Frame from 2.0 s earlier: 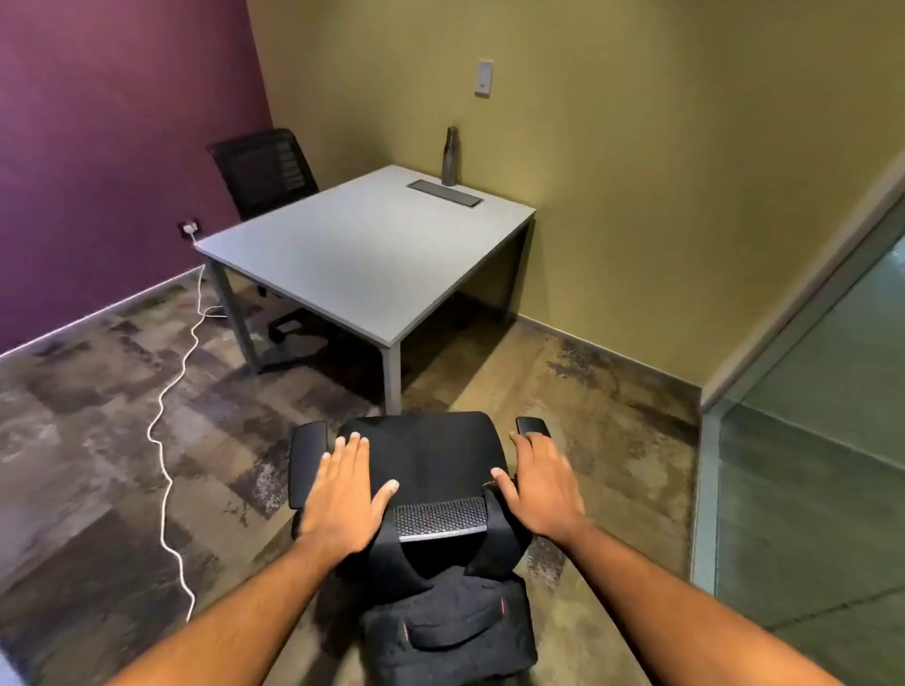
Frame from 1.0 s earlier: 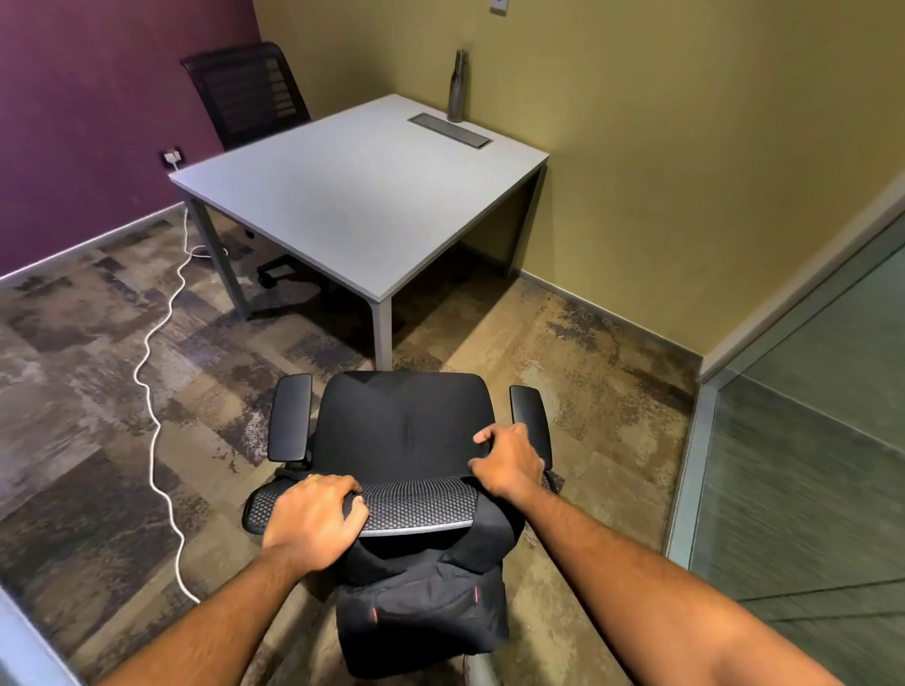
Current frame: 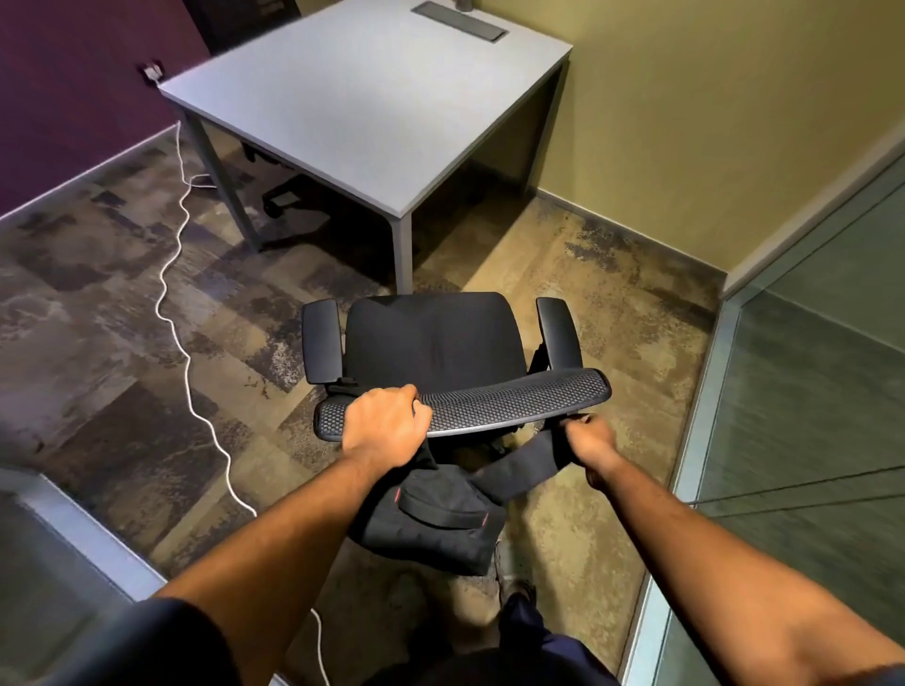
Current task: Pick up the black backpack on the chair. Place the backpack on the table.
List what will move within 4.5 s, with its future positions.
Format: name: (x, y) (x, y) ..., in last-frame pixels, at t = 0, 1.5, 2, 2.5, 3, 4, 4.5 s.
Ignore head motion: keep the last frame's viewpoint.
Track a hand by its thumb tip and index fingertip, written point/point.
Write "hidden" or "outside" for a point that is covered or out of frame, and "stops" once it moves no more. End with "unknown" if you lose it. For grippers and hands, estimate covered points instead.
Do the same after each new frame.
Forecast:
black backpack: (431, 516) (434, 517) (432, 528) (492, 546) (605, 532) (742, 380) (742, 279)
black office chair with mesh back and armrests: (445, 375) (444, 362) (434, 356) stops
left hand: (418, 399)/(410, 404) (329, 415)/(306, 392) (377, 459)/(353, 438) (479, 516)/(460, 456) (590, 478)/(591, 437) (725, 321)/(735, 306) (727, 229)/(732, 216)
right hand: (565, 426)/(568, 434) (427, 498)/(454, 487) (444, 523)/(452, 497) (495, 519)/(498, 505) (655, 493)/(659, 465) (802, 351)/(795, 326) (789, 248)/(783, 230)

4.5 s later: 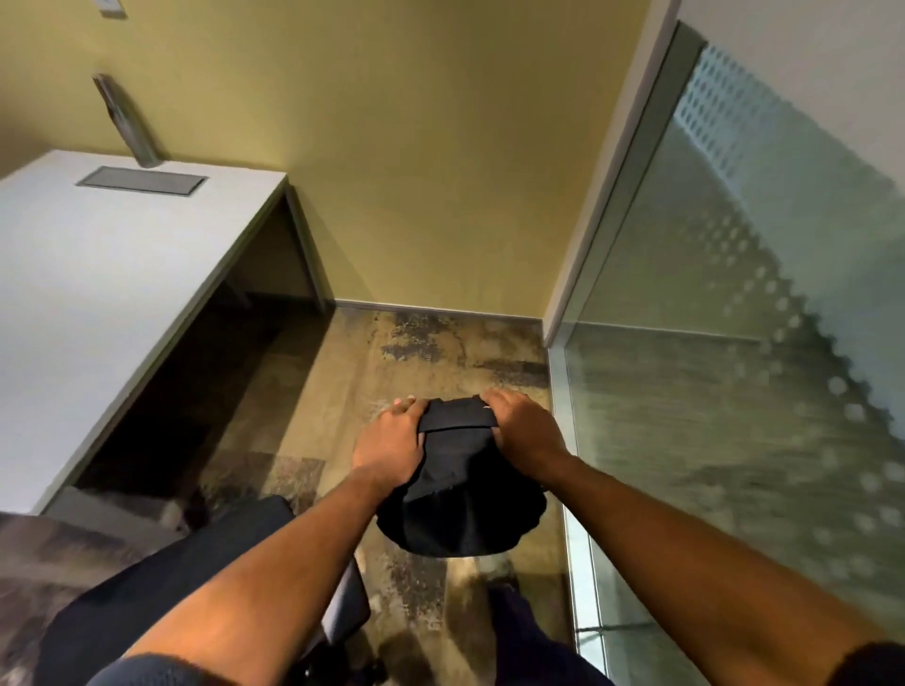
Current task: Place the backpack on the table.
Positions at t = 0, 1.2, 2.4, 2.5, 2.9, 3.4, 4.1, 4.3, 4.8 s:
black backpack: (461, 484) (341, 238) (198, 110) (187, 110) (176, 106) (187, 112) (184, 107) (194, 116) (202, 112)
left hand: (420, 427)/(427, 399) (288, 170)/(284, 167) (128, 4)/(124, 7) (117, 1)/(114, 5) (113, 7)/(118, 11) (146, 34)/(146, 28) (91, 49)/(96, 60) (117, 112)/(133, 142) (145, 108)/(173, 142)
right hand: (496, 423)/(486, 397) (340, 148)/(332, 146) (182, 2)/(187, 11) (173, 3)/(178, 11) (170, 16)/(177, 22) (172, 29)/(160, 17) (139, 17)/(131, 7) (124, 34)/(114, 26) (159, 53)/(141, 37)

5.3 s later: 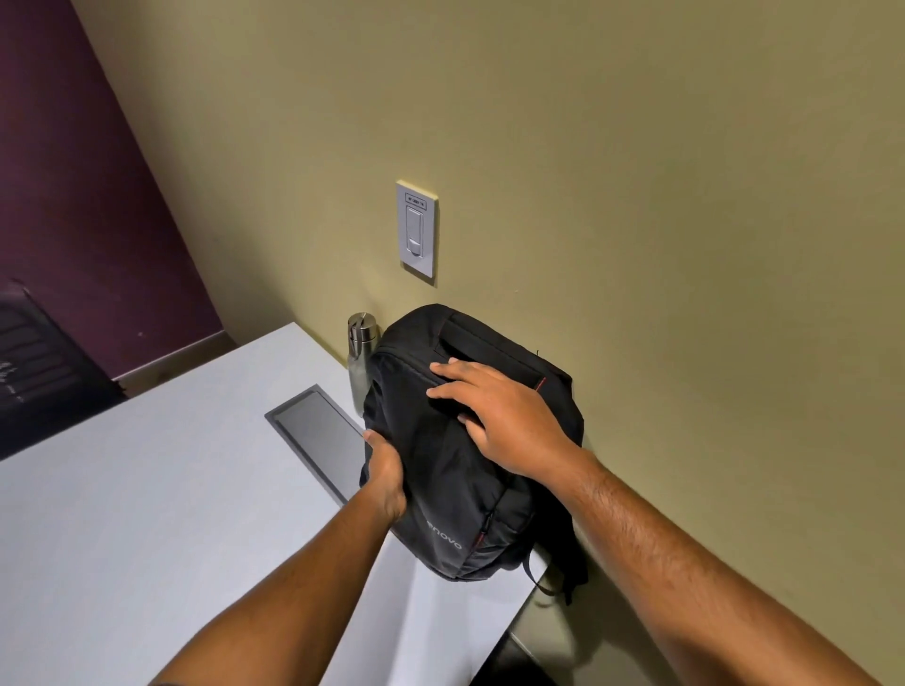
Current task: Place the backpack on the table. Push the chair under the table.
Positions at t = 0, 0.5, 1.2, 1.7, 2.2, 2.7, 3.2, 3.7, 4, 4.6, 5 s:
left hand: (368, 422)/(402, 452) (388, 460)/(354, 428) outside/(335, 664) outside unknown
right hand: (460, 416)/(430, 387) (436, 478)/(452, 407) outside/(459, 615) outside unknown

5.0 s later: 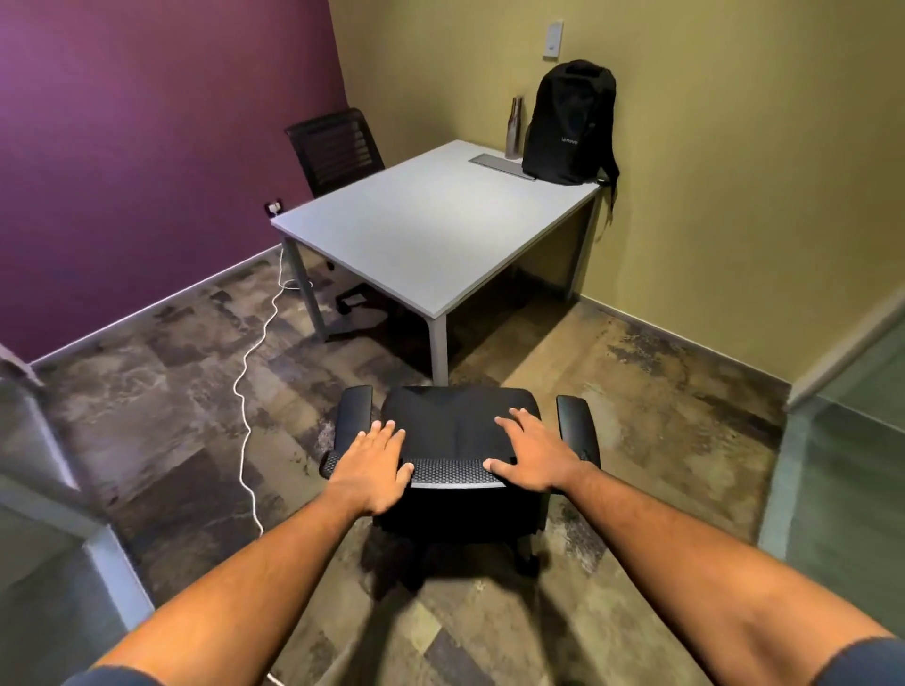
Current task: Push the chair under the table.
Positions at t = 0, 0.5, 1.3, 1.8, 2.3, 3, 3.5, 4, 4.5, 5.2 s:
black office chair with mesh back and armrests: (460, 453) (462, 469) (519, 523) (540, 506) (550, 475) (647, 409) (667, 344) (662, 289) (657, 252) (611, 218)
left hand: (410, 459)/(398, 423) (432, 506)/(411, 471) (465, 563)/(447, 507) (496, 529)/(488, 486) (521, 502)/(513, 462) (640, 444)/(602, 419) (676, 374)/(630, 368) (687, 313)/(634, 323) (682, 263)/(634, 282) (637, 218)/(600, 241)
right hand: (484, 458)/(500, 414) (485, 509)/(508, 478) (523, 584)/(550, 538) (549, 561)/(579, 524) (573, 524)/(603, 499) (685, 445)/(693, 425) (711, 370)/(706, 357) (712, 305)/(698, 300) (695, 254)/(675, 254) (640, 213)/(619, 212)

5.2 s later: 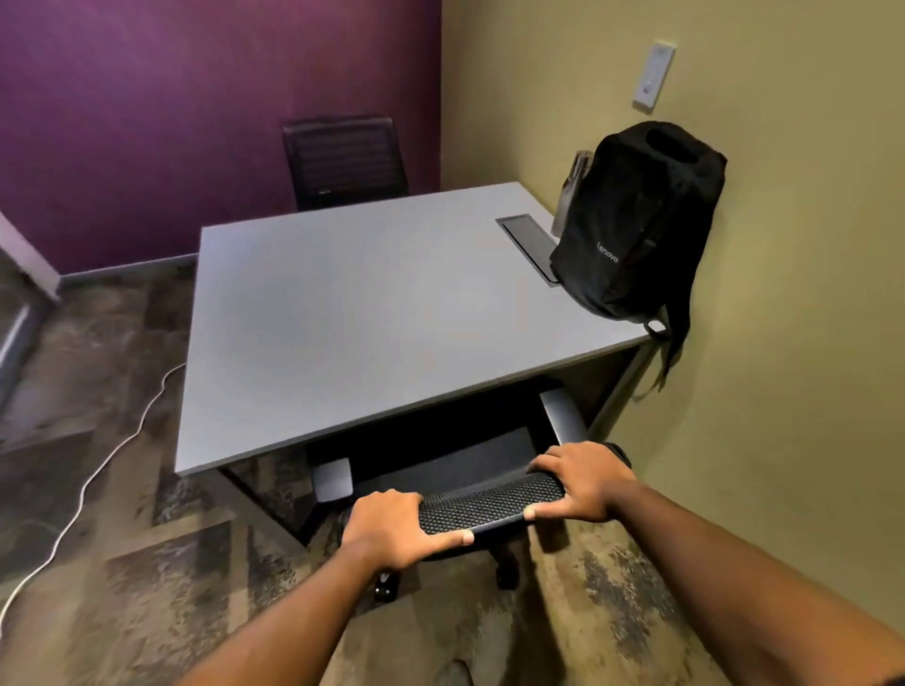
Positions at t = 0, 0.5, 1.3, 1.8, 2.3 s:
black office chair with mesh back and armrests: (464, 488) (471, 434) (477, 394) (463, 395) (464, 396)
left hand: (476, 543)/(416, 525) (473, 458)/(427, 453) (471, 410)/(431, 400) (452, 407)/(415, 401) (452, 406)/(417, 402)
right hand: (521, 514)/(527, 463) (511, 438)/(512, 405) (508, 392)/(505, 369) (491, 390)/(494, 369) (491, 384)/(493, 372)

